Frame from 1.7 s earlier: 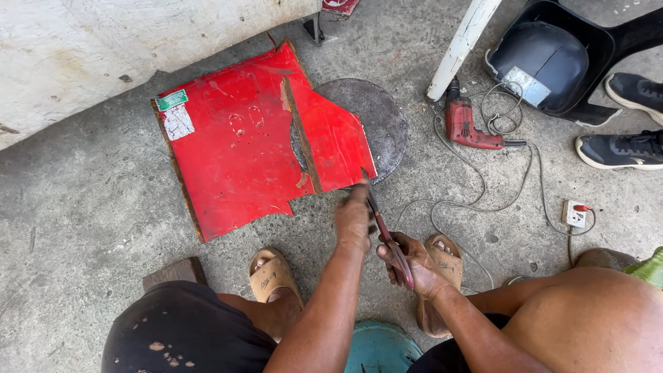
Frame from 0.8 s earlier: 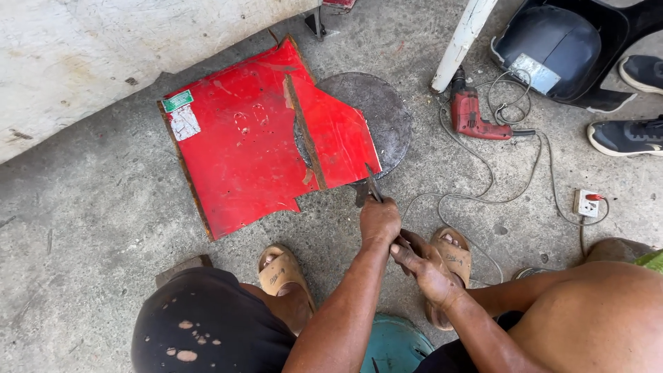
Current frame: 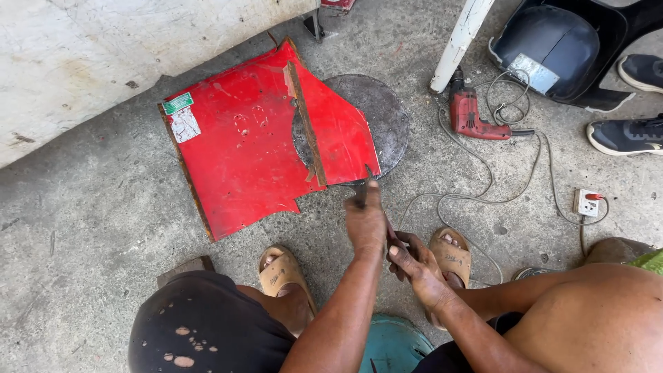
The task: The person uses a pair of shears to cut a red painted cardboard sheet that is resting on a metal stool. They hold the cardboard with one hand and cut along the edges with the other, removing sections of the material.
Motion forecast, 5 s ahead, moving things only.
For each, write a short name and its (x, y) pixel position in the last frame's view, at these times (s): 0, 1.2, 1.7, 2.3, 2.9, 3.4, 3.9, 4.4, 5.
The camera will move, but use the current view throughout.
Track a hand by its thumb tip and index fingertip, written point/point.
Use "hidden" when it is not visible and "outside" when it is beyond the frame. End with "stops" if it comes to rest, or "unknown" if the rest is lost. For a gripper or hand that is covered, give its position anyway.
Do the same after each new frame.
left hand: (374, 184)/(370, 197) (351, 174)/(351, 178) (383, 184)/(386, 199) (340, 171)/(336, 178) (337, 170)/(336, 177) (339, 171)/(339, 180) (412, 210)/(396, 210) (397, 211)/(392, 213) (399, 206)/(393, 210)
right hand: (390, 248)/(385, 238) (382, 246)/(392, 233) (383, 251)/(397, 238) (384, 245)/(396, 235) (378, 240)/(391, 232) (380, 244)/(394, 235) (389, 247)/(398, 236) (410, 243)/(394, 238) (397, 236)/(389, 245)

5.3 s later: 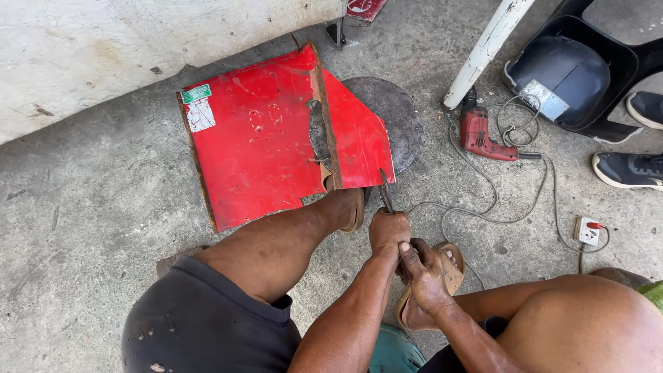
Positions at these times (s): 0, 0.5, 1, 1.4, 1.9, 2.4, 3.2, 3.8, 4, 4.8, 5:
metal shears with dark red handles: (396, 227) (403, 230) (394, 232) (395, 223) (397, 221) (398, 224) (398, 228) (400, 218) (400, 218) (407, 222) (409, 223)
small angular red sheet piece: (355, 135) (344, 146) (341, 142) (344, 143) (347, 141) (345, 142) (341, 144) (353, 135) stops
left hand: (402, 218)/(398, 220) (328, 151)/(313, 164) (336, 156)/(316, 160) (340, 158)/(320, 158) (348, 156)/(319, 158) (348, 161)/(323, 168) (406, 220)/(399, 219) (408, 204)/(406, 208) (406, 203)/(407, 207) (375, 202)/(351, 184) (374, 202)/(368, 157)
right hand: (404, 243)/(398, 254) (415, 245)/(407, 241) (395, 256)/(397, 239) (392, 245)/(394, 241) (387, 242)/(394, 233) (391, 244)/(399, 230) (419, 248)/(424, 270) (404, 234)/(401, 230) (410, 241)/(419, 226) (426, 237)/(412, 236) (432, 238)/(419, 233)

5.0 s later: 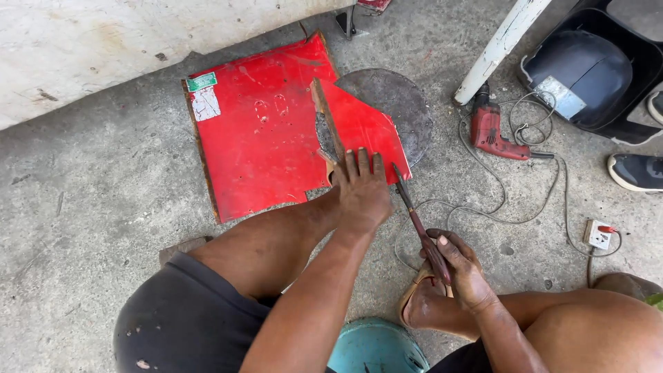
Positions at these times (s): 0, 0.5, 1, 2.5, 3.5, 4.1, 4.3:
metal shears with dark red handles: (417, 223) (413, 225) (412, 224) (407, 220) (404, 220) (407, 221) (411, 218)
small angular red sheet piece: (363, 133) (361, 131) (359, 131) (361, 132) (373, 126) (368, 129) (391, 119)
left hand: (382, 200)/(377, 153) (374, 193)/(375, 152) (374, 186)/(375, 150) (378, 185)/(378, 152) (412, 218)/(409, 219) (415, 203)/(412, 216) (427, 212)/(417, 213)
right hand: (441, 239)/(427, 233) (413, 244)/(414, 230) (404, 240)/(409, 245) (394, 240)/(401, 237) (427, 247)/(405, 244) (423, 228)/(406, 230) (422, 228)/(406, 232)

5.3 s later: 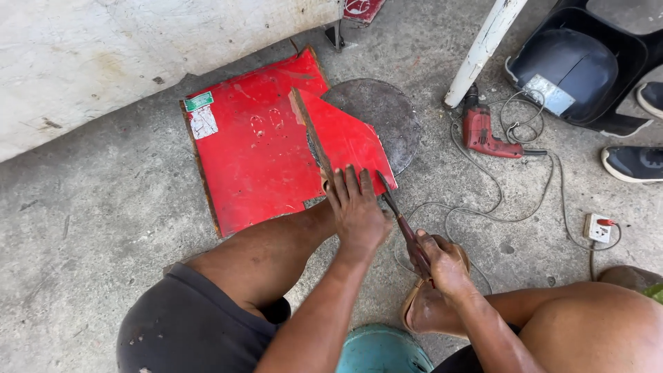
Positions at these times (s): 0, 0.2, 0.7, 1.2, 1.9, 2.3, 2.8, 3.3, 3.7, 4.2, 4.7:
metal shears with dark red handles: (406, 229) (404, 232) (405, 228) (401, 228) (395, 222) (394, 219) (390, 221) (393, 221) (401, 217) stops
small angular red sheet piece: (345, 144) (348, 152) (345, 146) (342, 142) (344, 145) (350, 138) (358, 137) (351, 139) (358, 137) (349, 142) (348, 145)
left hand: (383, 215)/(364, 175) (360, 202)/(352, 165) (363, 206)/(355, 162) (360, 189)/(358, 155) (363, 195)/(360, 160) (365, 189)/(364, 173) (410, 223)/(396, 219) (349, 181)/(343, 197) (348, 175)/(342, 181) (344, 164)/(338, 179) (343, 170)/(341, 180)
right hand: (414, 230)/(411, 254) (422, 246)/(418, 245) (407, 256)/(417, 230) (397, 252)/(398, 242) (386, 242)/(390, 240) (382, 239)/(385, 231) (377, 246)/(390, 238) (398, 252)/(395, 225) (407, 242)/(403, 222) (404, 239)/(407, 220) (408, 229)/(407, 218)

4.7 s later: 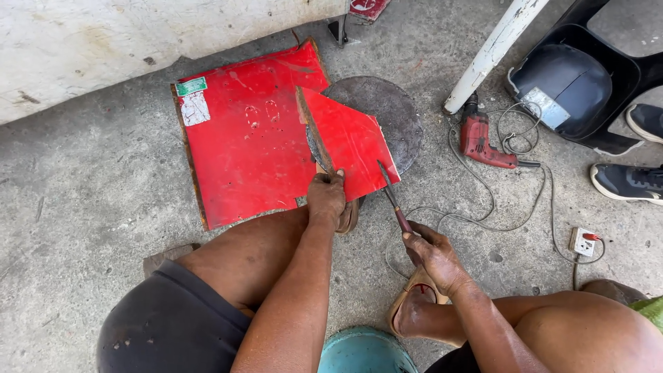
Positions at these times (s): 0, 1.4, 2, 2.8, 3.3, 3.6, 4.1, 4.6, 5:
metal shears with dark red handles: (402, 219) (413, 222) (413, 220) (403, 183) (402, 188) (402, 190) (399, 208) (398, 202) (393, 207)
small angular red sheet piece: (348, 143) (351, 146) (351, 145) (342, 118) (348, 116) (351, 109) (342, 129) stops
left hand: (342, 169)/(338, 178) (378, 188)/(357, 172) (368, 184)/(365, 157) (360, 157)/(355, 129) (361, 156)/(358, 129) (363, 153)/(362, 125) (358, 171)/(356, 147) stops
right hand: (405, 234)/(404, 222) (422, 236)/(414, 228) (420, 246)/(418, 224) (406, 207)/(407, 207) (401, 215)/(406, 194) (396, 215)/(399, 196) (434, 233)/(418, 222) (400, 216)/(401, 205) (389, 226)/(388, 215)

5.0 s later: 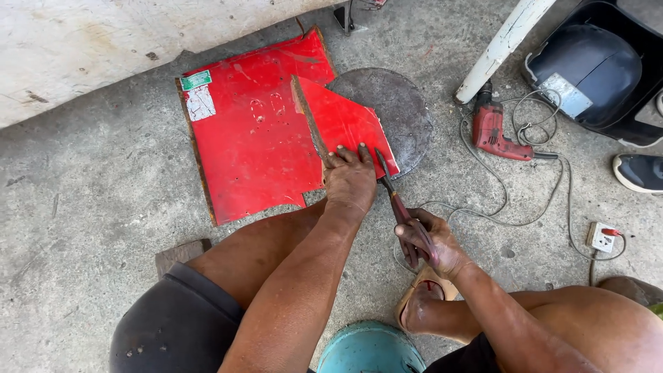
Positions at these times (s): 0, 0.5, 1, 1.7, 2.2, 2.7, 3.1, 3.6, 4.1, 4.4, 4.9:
metal shears with dark red handles: (400, 208) (397, 213) (388, 215) (387, 214) (386, 211) (406, 227) (407, 228) (408, 219) (402, 223) (399, 224) (397, 221)
small angular red sheet piece: (346, 127) (355, 131) (361, 121) (369, 117) (368, 113) (357, 136) (358, 137) (358, 135) (357, 137) (360, 138) (363, 133)
left hand: (362, 175)/(361, 149) (391, 198)/(367, 200) (402, 218)/(391, 206) (414, 217)/(398, 220) (413, 213)/(398, 221) (375, 218)/(369, 165) (369, 188)/(368, 157) (370, 191)/(371, 157) (383, 207)/(383, 194) (419, 227)/(404, 218) (415, 222)/(408, 222)
right hand: (396, 229)/(395, 217) (387, 233)/(387, 224) (405, 227)/(392, 220) (390, 215)/(396, 217) (393, 220)/(389, 227) (418, 243)/(411, 241) (415, 259)/(414, 234) (398, 237)/(407, 226) (385, 246)/(394, 228) (390, 251)/(403, 237) (399, 230)/(403, 227)

